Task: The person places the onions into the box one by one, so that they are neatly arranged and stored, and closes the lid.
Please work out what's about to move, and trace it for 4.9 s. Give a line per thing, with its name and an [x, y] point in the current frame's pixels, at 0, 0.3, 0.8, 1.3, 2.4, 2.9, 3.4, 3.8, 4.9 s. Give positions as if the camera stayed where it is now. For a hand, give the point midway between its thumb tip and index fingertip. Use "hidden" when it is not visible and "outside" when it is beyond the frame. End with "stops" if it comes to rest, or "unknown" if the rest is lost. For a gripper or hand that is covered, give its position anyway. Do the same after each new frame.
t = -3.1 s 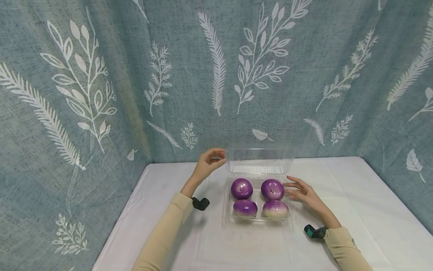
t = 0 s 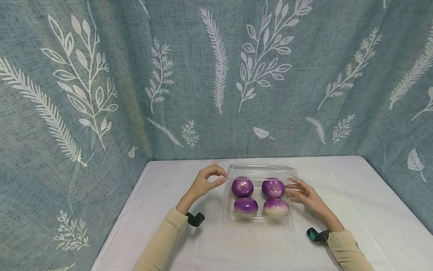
left hand: [217, 176] [217, 179] [218, 184] [218, 188] [218, 194] [218, 197] stops
right hand: [280, 184] [280, 183] [281, 184] [283, 183] [284, 184] [284, 186] [283, 189] [283, 192] [282, 196]

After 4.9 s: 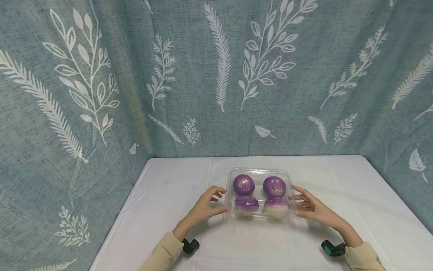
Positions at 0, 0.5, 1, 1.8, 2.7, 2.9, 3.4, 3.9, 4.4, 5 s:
right hand: [283, 195] [284, 198] [285, 200] [284, 203] [284, 204] [285, 206] [285, 202] stops

